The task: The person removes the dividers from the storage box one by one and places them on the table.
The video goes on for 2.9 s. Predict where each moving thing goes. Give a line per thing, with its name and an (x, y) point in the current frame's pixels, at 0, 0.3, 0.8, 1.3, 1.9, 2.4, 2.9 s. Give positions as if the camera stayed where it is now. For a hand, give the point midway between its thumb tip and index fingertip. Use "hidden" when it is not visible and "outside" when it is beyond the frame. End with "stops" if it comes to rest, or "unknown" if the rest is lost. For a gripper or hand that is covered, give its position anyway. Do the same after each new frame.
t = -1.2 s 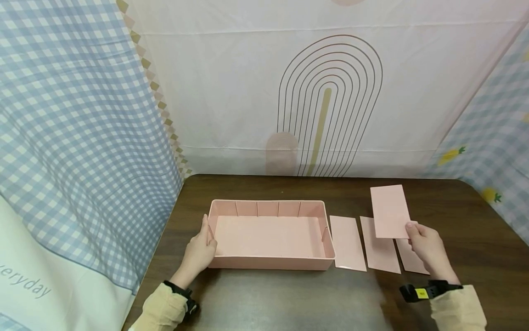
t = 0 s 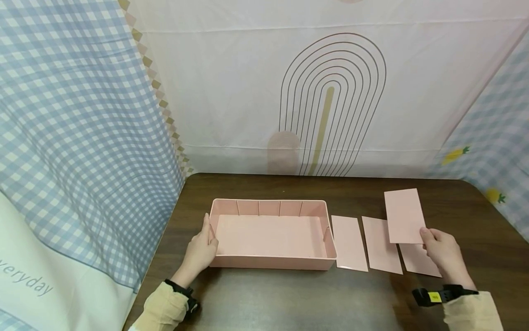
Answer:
pink plastic divider: (405, 216) (408, 217) (413, 218) (417, 219) (424, 225) (427, 227) hidden
right hand: (423, 232) (426, 235) (432, 232) (438, 232) (445, 237) (450, 238) unknown

